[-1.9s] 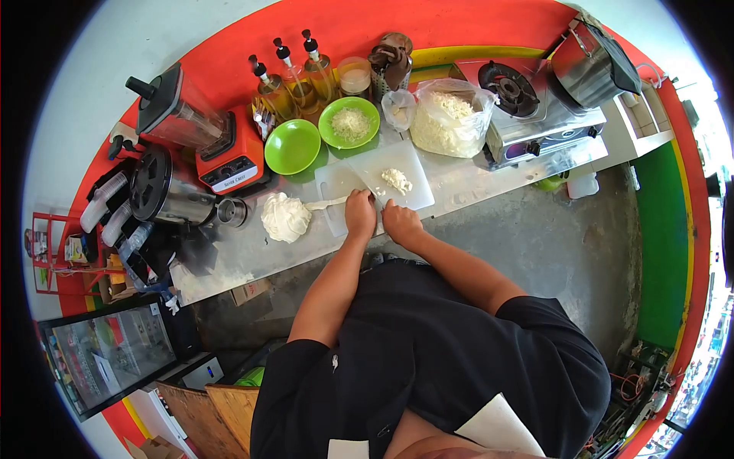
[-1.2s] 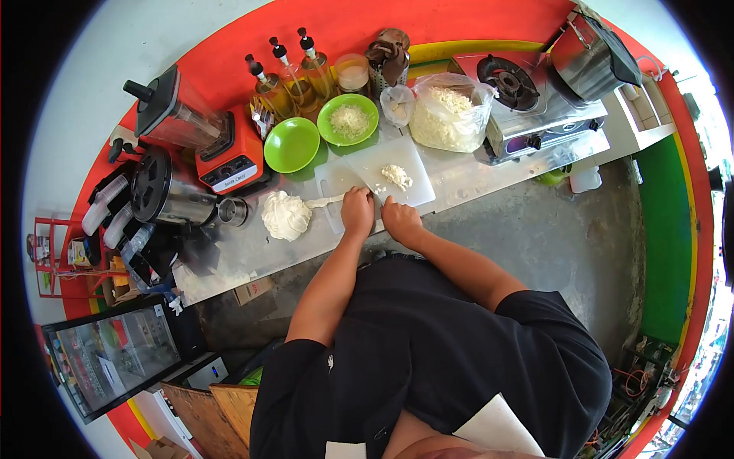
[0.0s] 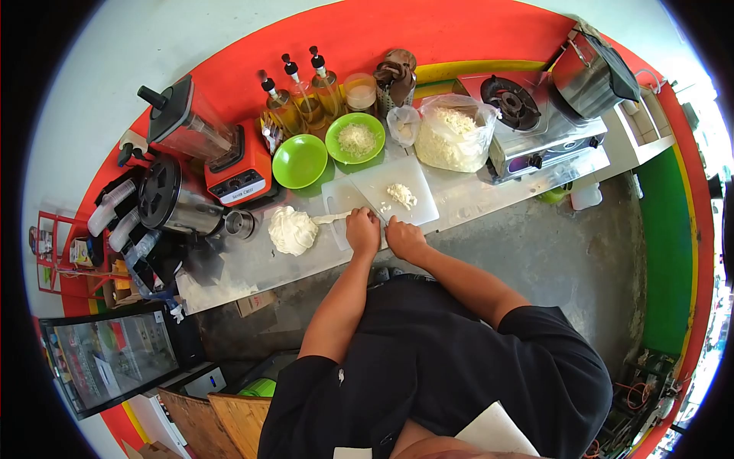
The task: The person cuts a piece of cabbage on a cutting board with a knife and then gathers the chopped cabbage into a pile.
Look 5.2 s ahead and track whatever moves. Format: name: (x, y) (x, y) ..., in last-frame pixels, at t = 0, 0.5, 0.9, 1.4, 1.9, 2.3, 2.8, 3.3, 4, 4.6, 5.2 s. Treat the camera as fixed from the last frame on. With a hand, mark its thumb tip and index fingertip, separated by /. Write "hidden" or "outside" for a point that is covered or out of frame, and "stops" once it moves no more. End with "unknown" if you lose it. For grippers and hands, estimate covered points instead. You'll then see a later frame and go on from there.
kitchen knife: (368, 204) (365, 204) (365, 206) (365, 207) (365, 207) (364, 209) (363, 209) (362, 211) (363, 212) (385, 203) (380, 205)

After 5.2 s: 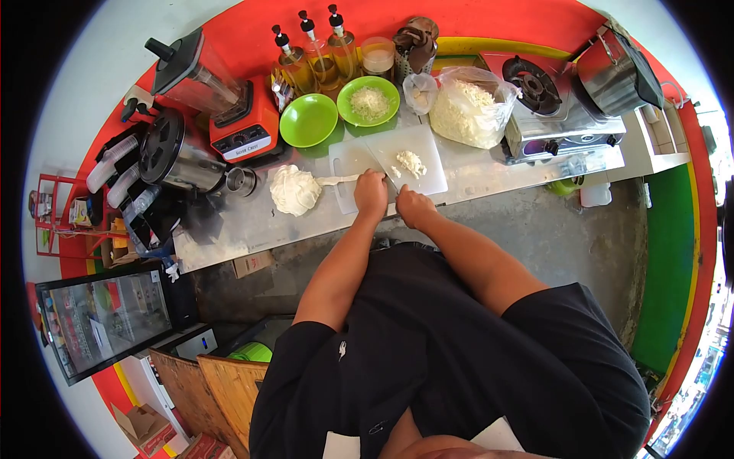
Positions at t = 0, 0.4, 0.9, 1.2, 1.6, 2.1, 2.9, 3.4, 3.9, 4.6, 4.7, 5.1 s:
kitchen knife: (388, 171) (385, 171) (380, 170) (381, 172) (379, 173) (378, 171) (375, 171) (371, 169) (372, 168) (391, 168) (394, 168) (381, 169)
long strip of cabbage: (345, 179) (342, 179) (343, 179) (342, 180) (340, 180) (340, 180) (340, 179) (340, 179) (327, 181) (335, 182) stops
left hand: (382, 180)/(384, 179) (377, 178)/(378, 178) (380, 179)/(377, 178) (379, 181)/(377, 182) (377, 182)/(374, 184) (376, 179)/(373, 181) (376, 179)/(372, 179) (374, 178)/(373, 179) (352, 175)/(352, 168) (365, 178)/(367, 175) (368, 178)/(369, 173) (373, 180)/(376, 179)
right hand: (399, 202)/(407, 199) (401, 203)/(406, 201) (397, 200)/(400, 195) (397, 204)/(403, 202) (392, 203)/(400, 202) (394, 203)/(400, 199) (391, 201)/(396, 196) (389, 203)/(393, 195) (382, 195)/(393, 194) (397, 196)/(407, 196) (398, 193)/(409, 194) (389, 197)/(400, 198)

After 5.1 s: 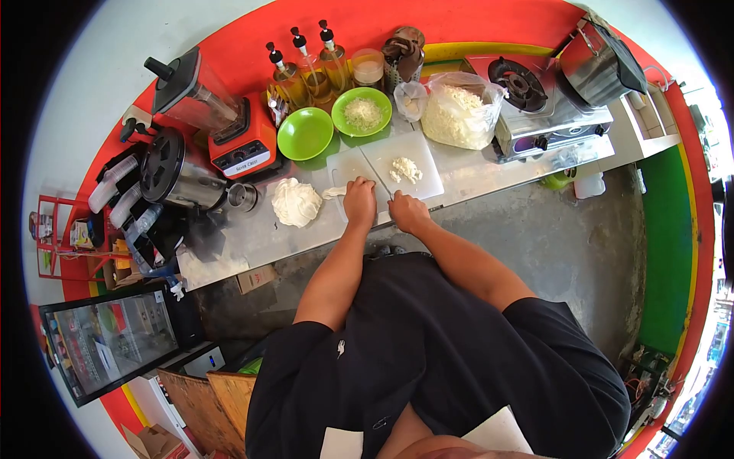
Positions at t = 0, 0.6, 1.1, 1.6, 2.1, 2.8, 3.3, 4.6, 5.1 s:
kitchen knife: (378, 177) (375, 180) (372, 180) (371, 179) (368, 177) (367, 178) stops

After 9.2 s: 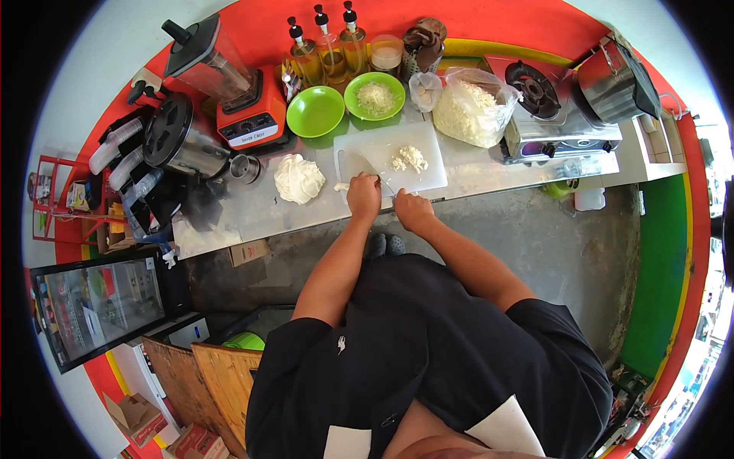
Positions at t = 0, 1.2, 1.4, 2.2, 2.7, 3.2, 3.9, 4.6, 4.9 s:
kitchen knife: (377, 174) (372, 176) (371, 174) (370, 174) (368, 177) (368, 176) (363, 175) (363, 175) (396, 159)
right hand: (401, 206)/(406, 202) (391, 205)/(399, 203) (389, 201)/(397, 198) (391, 203)/(394, 198) (390, 204)/(394, 201) (387, 202)/(393, 200) (386, 203)/(390, 200) (385, 200)/(391, 198) (406, 186)/(416, 185)

